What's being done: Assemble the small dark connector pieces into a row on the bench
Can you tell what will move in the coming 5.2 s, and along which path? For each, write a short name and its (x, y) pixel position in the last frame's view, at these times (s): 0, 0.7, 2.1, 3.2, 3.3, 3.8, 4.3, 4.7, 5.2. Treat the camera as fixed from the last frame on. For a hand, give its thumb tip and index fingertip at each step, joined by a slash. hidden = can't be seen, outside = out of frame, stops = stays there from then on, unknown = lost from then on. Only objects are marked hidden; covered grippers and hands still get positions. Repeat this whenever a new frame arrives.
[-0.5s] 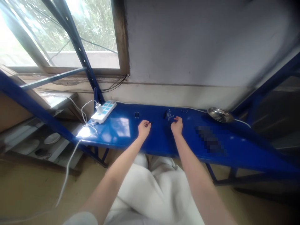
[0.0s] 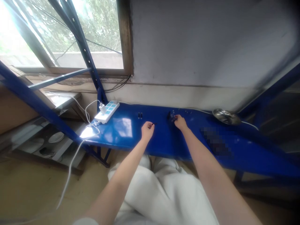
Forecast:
small dark connector piece: (151, 126) (151, 125) (153, 123) (154, 122) (155, 122) (156, 123) (147, 115) stops
small clear plastic cap: hidden (176, 122) (160, 123) (159, 123) (159, 123) (158, 123) hidden hidden hidden
left hand: (153, 125)/(153, 125) (153, 125)/(152, 125) (150, 123)/(150, 122) (153, 124)/(153, 122) (153, 124)/(154, 122) (154, 124)/(154, 123) (144, 122)/(145, 122) stops
right hand: (177, 121)/(175, 116) (176, 123)/(176, 122) (164, 124)/(163, 125) (161, 124)/(159, 124) (161, 124)/(159, 124) (159, 124)/(158, 123) (147, 119)/(147, 118) stops

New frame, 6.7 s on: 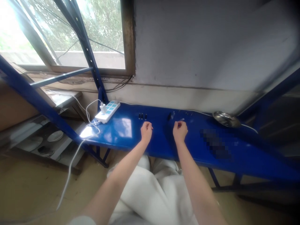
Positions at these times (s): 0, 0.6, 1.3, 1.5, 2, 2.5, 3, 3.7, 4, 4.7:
small dark connector piece: hidden (170, 117) (169, 117) (168, 118) (168, 120) (167, 120) (171, 125) (172, 127) (169, 127) (150, 117)
small clear plastic cap: (179, 123) (176, 123) (176, 123) (175, 124) (173, 125) (172, 125) (172, 126) hidden hidden hidden
left hand: (151, 125)/(153, 126) (167, 122)/(170, 114) (166, 119)/(167, 120) (168, 119)/(168, 119) (167, 119)/(167, 120) (166, 120)/(167, 121) (170, 124)/(174, 124) (158, 126)/(161, 123) (148, 123)/(150, 123) (147, 123)/(149, 125)
right hand: (176, 122)/(176, 123) (174, 125)/(175, 126) (174, 125)/(175, 127) (174, 126)/(175, 127) (171, 127)/(172, 128) (171, 126)/(171, 128) (170, 127)/(171, 128) (168, 126)/(170, 128) (165, 126)/(167, 128) (150, 120)/(150, 120)

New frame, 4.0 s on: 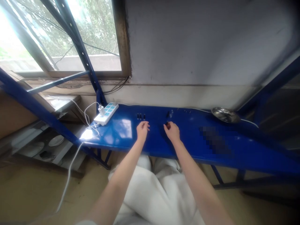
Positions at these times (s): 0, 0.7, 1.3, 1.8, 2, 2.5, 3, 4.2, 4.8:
small dark connector piece: (168, 126) (149, 117) stops
left hand: (146, 123)/(148, 123) (145, 123)/(148, 125) (145, 123)/(148, 125) (145, 123)/(148, 125) (145, 123)/(148, 125) (146, 123)/(148, 125) (146, 123)/(148, 125) (166, 121)/(169, 112) (169, 114)/(170, 114)
right hand: (164, 125)/(165, 127) (149, 120)/(149, 120) (152, 120)/(153, 118) (191, 128)/(198, 122) (191, 127)/(197, 121) (172, 120)/(174, 119) (170, 118)/(171, 118) (173, 122)/(174, 123) (173, 122)/(174, 123)

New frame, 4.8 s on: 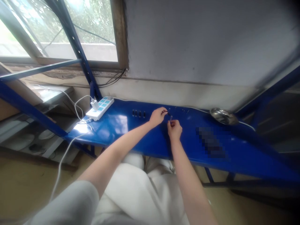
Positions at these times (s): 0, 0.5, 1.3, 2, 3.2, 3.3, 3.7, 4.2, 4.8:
small dark connector piece: (165, 112) (165, 116) (162, 123) (149, 117) (147, 115) (147, 115) (147, 115) (147, 115) hidden
small dark connector piece: hidden hidden (165, 112) (165, 112) (165, 112) (165, 112) (166, 112) (166, 113) (160, 118)
small clear plastic cap: (171, 119) (168, 121) (163, 123) hidden hidden hidden hidden hidden hidden
left hand: (165, 113)/(167, 113) (165, 115)/(167, 115) (159, 122)/(160, 120) (142, 120)/(145, 123) (143, 121)/(145, 124) (143, 121)/(145, 124) (143, 121)/(146, 124) (146, 123)/(148, 126) (154, 121)/(162, 114)
right hand: (169, 122)/(170, 123) (167, 122)/(168, 123) (162, 123)/(163, 124) (149, 119)/(149, 119) (164, 116)/(167, 116) (166, 115)/(171, 114) (162, 114)/(166, 113) (164, 114)/(165, 114) (159, 120)/(160, 122)

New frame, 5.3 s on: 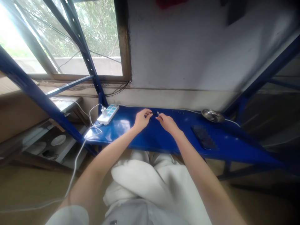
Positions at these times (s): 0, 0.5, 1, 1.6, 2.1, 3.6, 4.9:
left hand: (151, 115)/(152, 113) (150, 114)/(151, 112) (153, 117)/(153, 115) (154, 118)/(154, 115) (153, 116)/(153, 112) (140, 124)/(141, 124) (138, 125)/(140, 126)
right hand: (157, 118)/(158, 120) (157, 117)/(157, 119) (158, 116)/(157, 114) (157, 117)/(156, 111) (156, 116)/(156, 114) (154, 122)/(154, 120) (164, 126)/(163, 128)

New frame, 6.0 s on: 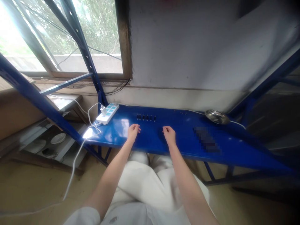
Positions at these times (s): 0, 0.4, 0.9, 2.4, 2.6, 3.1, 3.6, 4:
left hand: (138, 126)/(139, 127) (138, 126)/(139, 127) (138, 126)/(140, 127) (154, 117)/(152, 116) (153, 116)/(152, 116) (152, 115)/(152, 120) (151, 113)/(149, 122) (151, 113)/(148, 120)
right hand: (164, 127)/(163, 129) (163, 125)/(162, 127) (154, 121)/(156, 119) (158, 115)/(158, 117) stops

